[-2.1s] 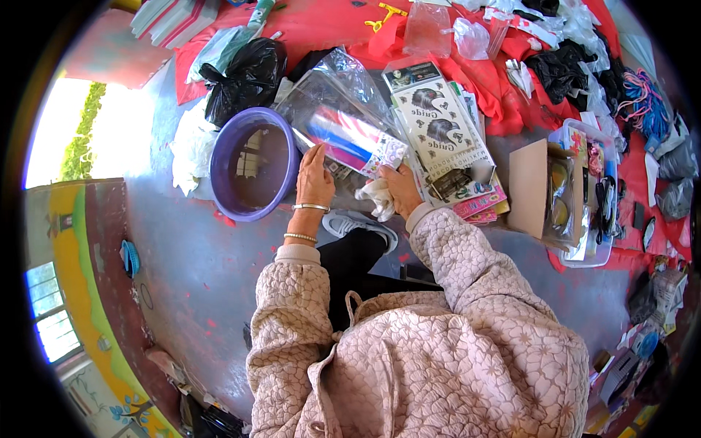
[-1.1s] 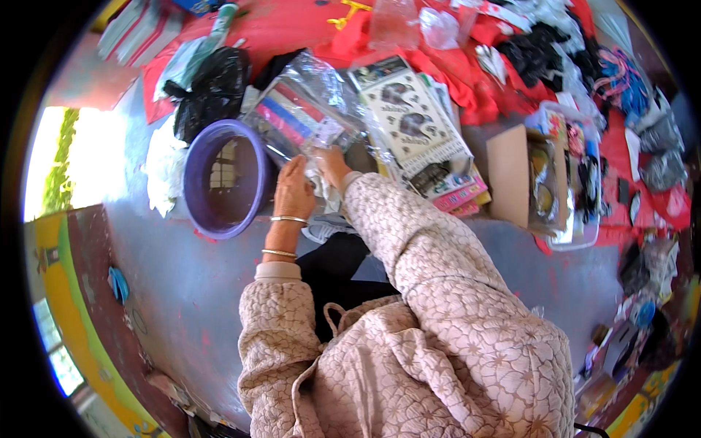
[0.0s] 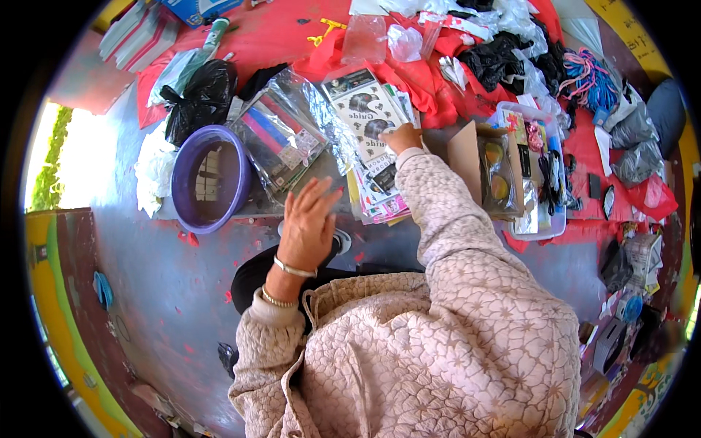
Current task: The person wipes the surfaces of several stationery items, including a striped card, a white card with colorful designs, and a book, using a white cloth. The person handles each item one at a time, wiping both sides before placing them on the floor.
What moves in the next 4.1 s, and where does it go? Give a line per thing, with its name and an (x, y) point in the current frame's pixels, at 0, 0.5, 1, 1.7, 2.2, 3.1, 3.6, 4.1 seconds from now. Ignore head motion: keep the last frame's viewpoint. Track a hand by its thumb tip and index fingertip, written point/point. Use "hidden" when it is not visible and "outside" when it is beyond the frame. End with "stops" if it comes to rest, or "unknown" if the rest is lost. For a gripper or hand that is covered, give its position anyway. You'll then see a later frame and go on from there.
packaged eagle tattoo sheet: (367, 115) (368, 114) (379, 109) (156, 225) (155, 372) (186, 363) (203, 360) (189, 361)
white wiping cloth: hidden hidden (418, 149) (277, 225) (221, 327) (189, 335) (176, 340) (188, 298)
left hand: (327, 214)/(337, 193) (276, 276)/(282, 251) (244, 274)/(245, 246) (137, 334)/(154, 277) (170, 378)/(161, 355) (207, 355)/(204, 343) (240, 356)/(232, 339) (216, 359)/(210, 345)
right hand: (388, 135)/(404, 128) (382, 138)/(407, 124) (410, 121)/(413, 115) (244, 174)/(241, 159) (174, 319)/(172, 313) (183, 326)/(182, 325) (174, 336)/(171, 329) (159, 301)/(174, 305)

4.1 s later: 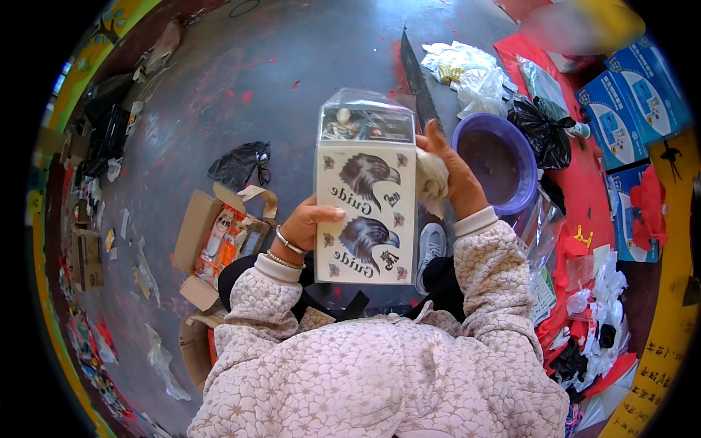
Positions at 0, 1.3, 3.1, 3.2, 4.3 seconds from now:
packaged eagle tattoo sheet: (366, 192) (360, 206) (360, 200) (359, 201) (378, 175)
white wiping cloth: (432, 180) (414, 204) (420, 205) (420, 203) (350, 190)
left hand: (338, 210)/(350, 195) (316, 157)/(326, 143) (300, 146)/(318, 130) (299, 145)/(318, 130) (339, 156)/(362, 152)
right hand: (422, 130)/(404, 145) (385, 177)/(373, 176) (389, 175)/(385, 178) (391, 171)/(386, 175) (338, 152)/(345, 148)

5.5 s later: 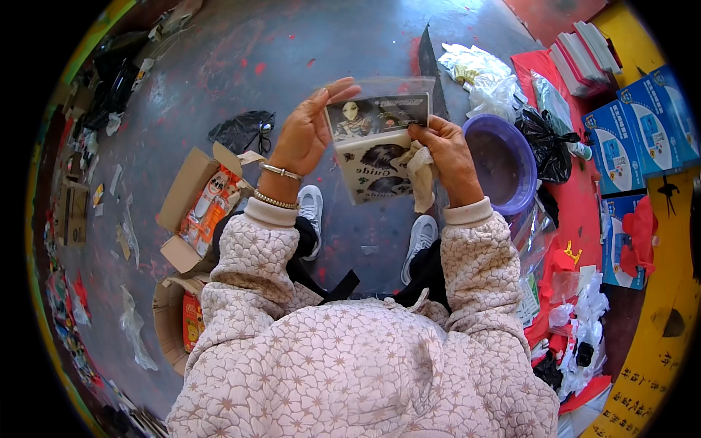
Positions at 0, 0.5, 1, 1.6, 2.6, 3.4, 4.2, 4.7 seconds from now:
packaged eagle tattoo sheet: (378, 146) (405, 120) (355, 142) (359, 149) (377, 199) (343, 137) (353, 146) (371, 162)
white wiping cloth: (421, 173) (437, 155) (448, 167) (475, 152) (427, 131) (362, 216) (450, 137) (455, 120)
left hand: (319, 87)/(345, 80) (344, 135)/(382, 172) (323, 122)/(342, 119) (337, 138)/(348, 121) (360, 183)/(379, 162) (302, 99)/(329, 97) (317, 118)/(338, 114) (338, 135)/(356, 130)
right hand: (412, 126)/(405, 124) (448, 110)/(446, 109) (411, 159)/(401, 151) (493, 120)/(493, 114) (435, 98)/(434, 94) (359, 206)/(368, 202) (453, 111)/(453, 114) (468, 97)/(460, 104)

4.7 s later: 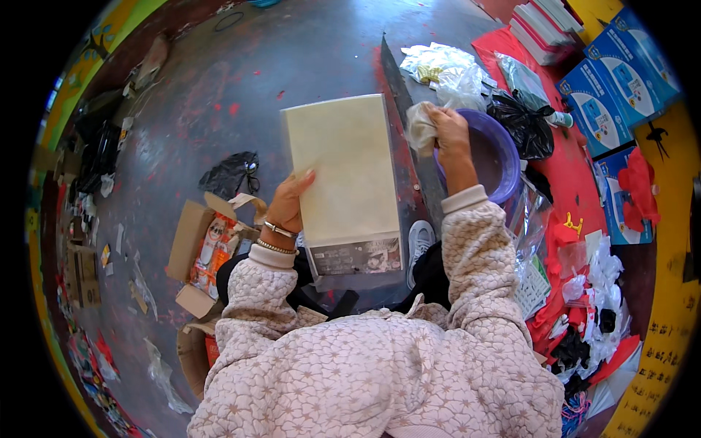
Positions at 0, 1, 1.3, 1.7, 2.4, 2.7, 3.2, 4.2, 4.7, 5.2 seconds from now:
packaged eagle tattoo sheet: (346, 188) (363, 176) (356, 185) (361, 193) (356, 210) (352, 211) (352, 217) (309, 136) (308, 142) (297, 143)
white wiping cloth: (421, 128) (364, 179) (333, 176) (406, 129) (442, 128) (369, 142) (422, 182) (385, 206) (382, 208) (360, 236)
left hand: (311, 171)/(327, 162) (386, 195)/(367, 146) (295, 153)/(334, 143) (336, 173)/(347, 160) (328, 196)/(342, 169) (323, 193)/(338, 165) (318, 167)/(348, 170) (292, 170)/(300, 153) (277, 166)/(296, 146) (261, 160)/(283, 138)
right hand: (427, 103)/(422, 110) (353, 138)/(360, 148) (321, 180)/(328, 174) (415, 106)/(410, 102) (453, 99)/(446, 98) (365, 142)/(370, 133) (413, 134)/(393, 148) (393, 162)/(378, 161) (389, 163)/(377, 160) (355, 197)/(342, 196)

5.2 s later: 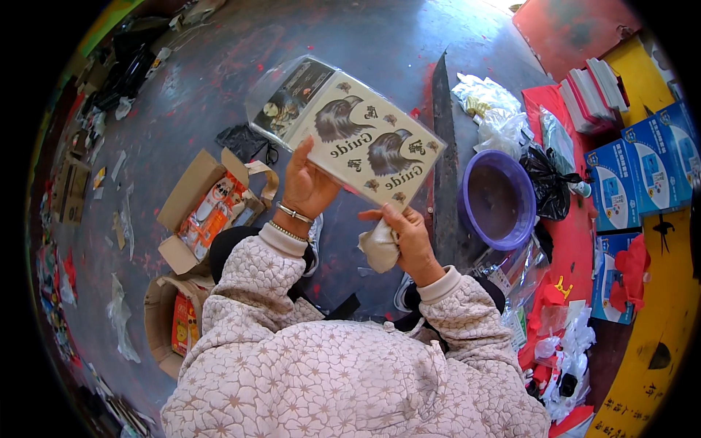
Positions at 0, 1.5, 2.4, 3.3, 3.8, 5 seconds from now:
packaged eagle tattoo sheet: (348, 131) (360, 135) (368, 129) (355, 118) (378, 135) (398, 206)
white wiping cloth: (380, 245) (367, 259) (432, 200) (406, 209) (487, 157) (452, 219)
left hand: (307, 137)/(335, 121) (314, 125)/(354, 117) (369, 160)/(396, 161) (344, 143)/(362, 129) (364, 151)/(395, 146) (378, 192)/(391, 191)
right hand: (388, 206)/(373, 200) (357, 228)/(350, 237) (458, 160)/(442, 160) (422, 167)/(407, 171) (493, 141)/(497, 130) (435, 178)/(420, 181)

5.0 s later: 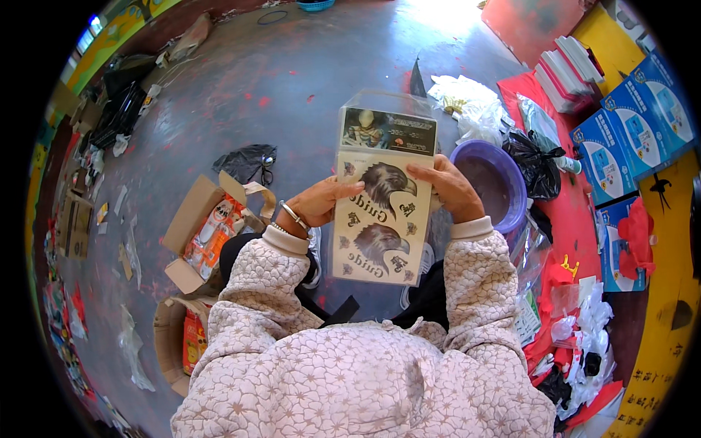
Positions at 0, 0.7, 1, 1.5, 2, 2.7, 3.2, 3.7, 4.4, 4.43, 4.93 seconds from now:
packaged eagle tattoo sheet: (382, 195) (373, 216) (371, 218) (375, 209) (374, 211) (383, 205) (372, 191) (379, 201) (383, 207) (382, 207) (378, 210)
white wiping cloth: (435, 200) hidden hidden hidden hidden (405, 144) (420, 204) (426, 203) (483, 162) (484, 162) (466, 170)
left hand: (361, 184)/(375, 183) (337, 134)/(350, 134) (321, 134)/(319, 122) (329, 142)/(361, 138) (323, 136)/(344, 119) (349, 142)/(374, 137) (335, 132)/(362, 126) (364, 170)/(367, 126) (363, 181)/(370, 131) (364, 181)/(370, 132) (358, 183)/(365, 126)
right hand: (412, 164)/(401, 170) (393, 190)/(387, 196) (393, 193)/(385, 195) (401, 189)/(392, 191) (397, 186)/(388, 191) (406, 137)/(409, 135) (412, 164)/(404, 167) (419, 166)/(417, 173) (509, 133)/(502, 133) (503, 132)/(497, 132) (475, 138)/(471, 144)

